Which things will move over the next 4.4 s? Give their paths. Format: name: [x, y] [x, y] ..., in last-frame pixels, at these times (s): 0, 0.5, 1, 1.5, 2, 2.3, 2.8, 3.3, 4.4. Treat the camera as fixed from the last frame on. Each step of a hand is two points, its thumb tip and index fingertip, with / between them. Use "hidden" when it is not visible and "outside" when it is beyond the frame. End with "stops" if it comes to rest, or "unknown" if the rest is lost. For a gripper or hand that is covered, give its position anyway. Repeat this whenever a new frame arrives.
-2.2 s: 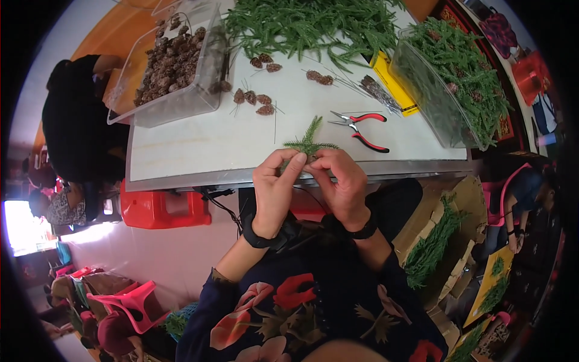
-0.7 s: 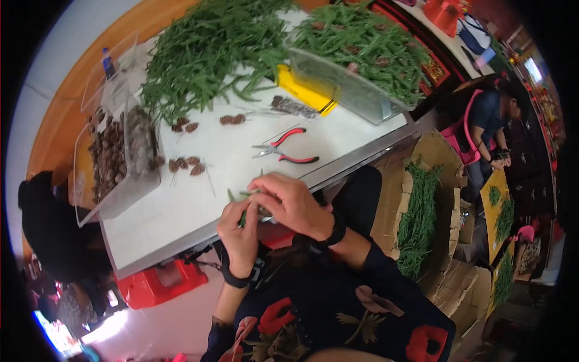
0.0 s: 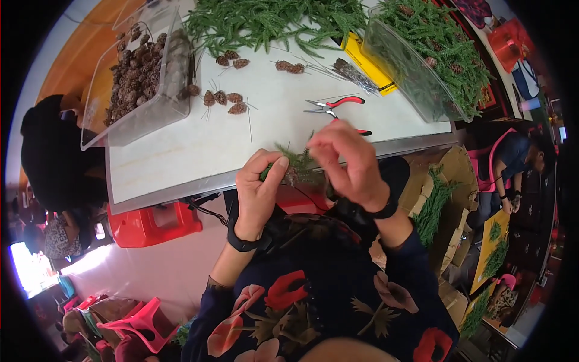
green pine sprig with pine cone: [294, 164] [290, 168] [286, 180] [301, 191] [288, 177] [297, 189] [298, 208] [306, 204] [310, 194]
left hand: [282, 162]/[284, 161] [276, 165]/[277, 164] [278, 166]/[281, 165] [288, 176]/[289, 179] [281, 168]/[286, 164] [288, 177]/[291, 177] [290, 187]/[296, 189] [300, 184]/[305, 186] [301, 186]/[301, 178]
right hand: [314, 152]/[316, 141] [335, 127]/[330, 105] [294, 181]/[290, 171] [306, 166]/[296, 147] [299, 187]/[298, 181] [308, 178]/[299, 168] [310, 179]/[300, 177] [320, 174]/[311, 174] [314, 175]/[312, 169]

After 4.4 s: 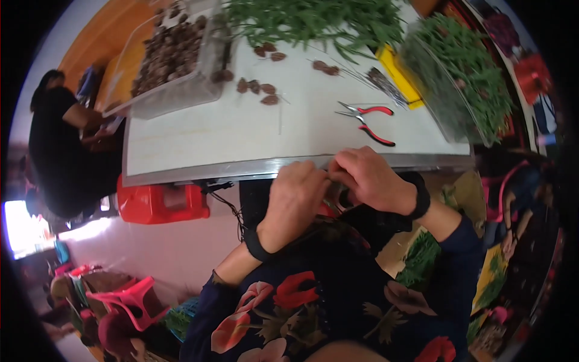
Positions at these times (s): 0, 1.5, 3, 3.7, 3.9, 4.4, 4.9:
green pine sprig with pine cone: [333, 195] [308, 203] [301, 206] [303, 195] [300, 207] [299, 213] [296, 212]
red-handled pliers: [364, 119] [351, 149] [339, 165] [338, 166] [339, 166] [341, 171] [347, 170]
left hand: [326, 185]/[327, 178] [300, 173]/[301, 180] [297, 168]/[302, 168] [299, 166]/[304, 163] [296, 172]/[304, 169] [298, 181]/[310, 176] [292, 177]/[304, 175]
right hand: [340, 177]/[340, 171] [364, 157]/[352, 134] [352, 172]/[340, 151] [349, 180]/[343, 160] [353, 173]/[342, 152] [359, 177]/[348, 159] [359, 178]/[351, 158]

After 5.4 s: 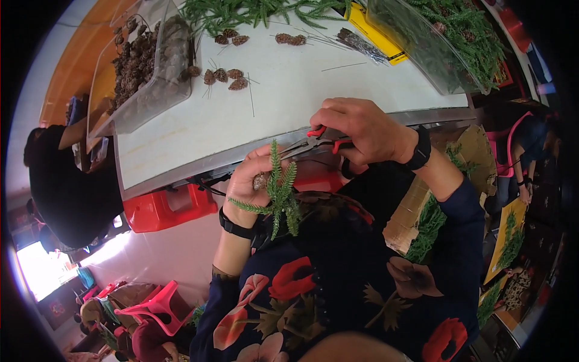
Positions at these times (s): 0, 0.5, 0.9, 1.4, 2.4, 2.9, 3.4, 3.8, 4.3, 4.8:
green pine sprig with pine cone: [278, 195] [281, 143] [273, 143] [279, 149] [284, 153] [289, 151] [277, 138] [279, 141] [283, 151] [285, 150]
red-handled pliers: [317, 141] [314, 139] [318, 132] [313, 140] [313, 136] [318, 128] [315, 119] [309, 131] [313, 138] [312, 140]
left hand: [268, 163]/[280, 157] [271, 139]/[266, 135] [270, 141]/[264, 135] [272, 139]/[268, 134] [274, 139]/[274, 133] [277, 142]/[281, 130] [272, 137]/[274, 124] [267, 141]/[268, 129] [269, 143]/[272, 130] [270, 138]/[273, 130]
right hand: [336, 146]/[320, 129] [318, 156]/[320, 144] [319, 147]/[324, 136] [313, 157]/[317, 146] [316, 155]/[326, 140] [332, 139]/[334, 127] [338, 124]/[336, 108] [320, 149]/[320, 132] [321, 160]/[320, 144] [321, 161]/[318, 141]

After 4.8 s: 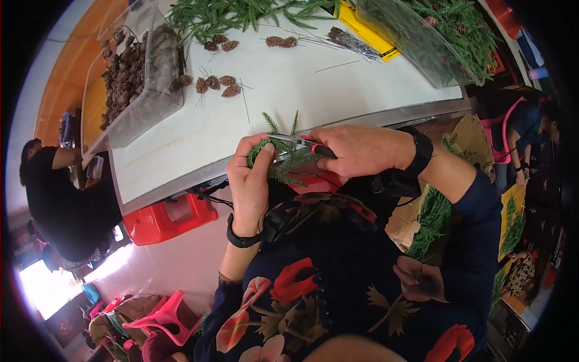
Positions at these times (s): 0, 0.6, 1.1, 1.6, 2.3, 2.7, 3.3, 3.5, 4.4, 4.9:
green pine sprig with pine cone: [284, 157] [283, 163] [282, 166] [281, 164] [293, 182] [284, 188] [245, 190] [250, 190] [272, 141] [251, 137]
red-handled pliers: [310, 145] [308, 155] [307, 152] [310, 155] [320, 169] [304, 178] [267, 179] [273, 177] [315, 133] [284, 139]
left hand: [268, 146]/[270, 137] [269, 151]/[272, 142] [270, 155]/[276, 146] [269, 153]/[272, 141] [281, 167]/[287, 157] [277, 182]/[281, 167] [245, 194]/[241, 170] [251, 194]/[248, 170] [272, 146]/[265, 126] [248, 148]/[237, 133]
right hand: [321, 166]/[316, 146] [319, 172]/[327, 155] [316, 168]/[325, 150] [316, 172]/[328, 155] [327, 182]/[324, 165] [312, 188]/[311, 174] [281, 190]/[276, 176] [288, 187]/[281, 174] [317, 150]/[322, 130] [289, 156]/[294, 140]

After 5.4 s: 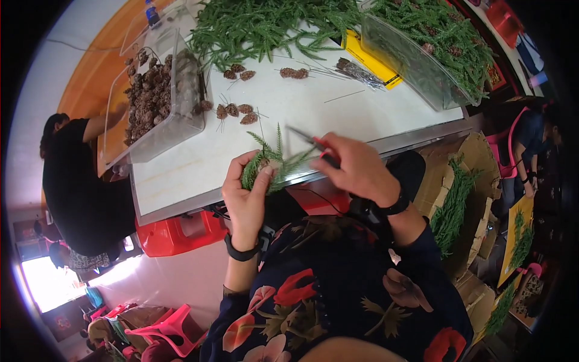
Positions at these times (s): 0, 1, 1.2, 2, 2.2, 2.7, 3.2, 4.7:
green pine sprig with pine cone: [267, 163] [295, 174] [351, 73] hidden hidden hidden hidden hidden
red-handled pliers: [321, 147] [342, 113] stops
small wired pine cone: [245, 109] [245, 109] [245, 109] [245, 109] [252, 113] [272, 126] [268, 118] [294, 149]
small wired pine cone: [249, 119] [249, 119] [249, 119] [251, 119] [247, 121] [239, 125] [230, 130] [239, 128]
left hand: [264, 170]/[256, 155] [294, 178]/[273, 152] [278, 174]/[258, 152] [250, 137]/[246, 125] [250, 122]/[247, 115] [270, 136]/[266, 121] [241, 135]/[232, 121] [300, 152]/[292, 143]
right hand: [317, 163]/[323, 147] [301, 162]/[301, 155] [375, 68]/[375, 70] [455, 1]/outside [418, 26]/[425, 13] [296, 137]/[295, 123] [305, 134]/[305, 124] [301, 137]/[303, 137]

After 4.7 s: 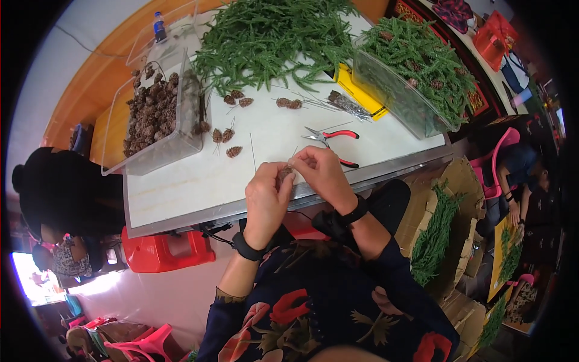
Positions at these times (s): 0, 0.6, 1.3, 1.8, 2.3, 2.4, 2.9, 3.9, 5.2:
small wired pine cone: [285, 173] [293, 165] [328, 193] [337, 193] [299, 159] [297, 161] [303, 197] [296, 185] hidden
green artificial pine sprig: hidden hidden [312, 70] [304, 73] [300, 118] [297, 122] [299, 148] [287, 154] [287, 172]
left hand: [291, 175]/[284, 167] [294, 169]/[294, 163] [303, 92]/[296, 86] [293, 73]/[291, 74] [292, 159]/[289, 149] [289, 166]/[286, 155] [273, 152]/[274, 145] [270, 166]/[270, 160] [279, 175]/[282, 168]
right hand: [292, 162]/[294, 163] [304, 158]/[300, 162] [333, 181]/[331, 183] [343, 183]/[339, 183] [308, 145]/[300, 146] [306, 147]/[298, 148] [304, 182]/[301, 182] [292, 174]/[298, 172] [290, 182]/[294, 167]

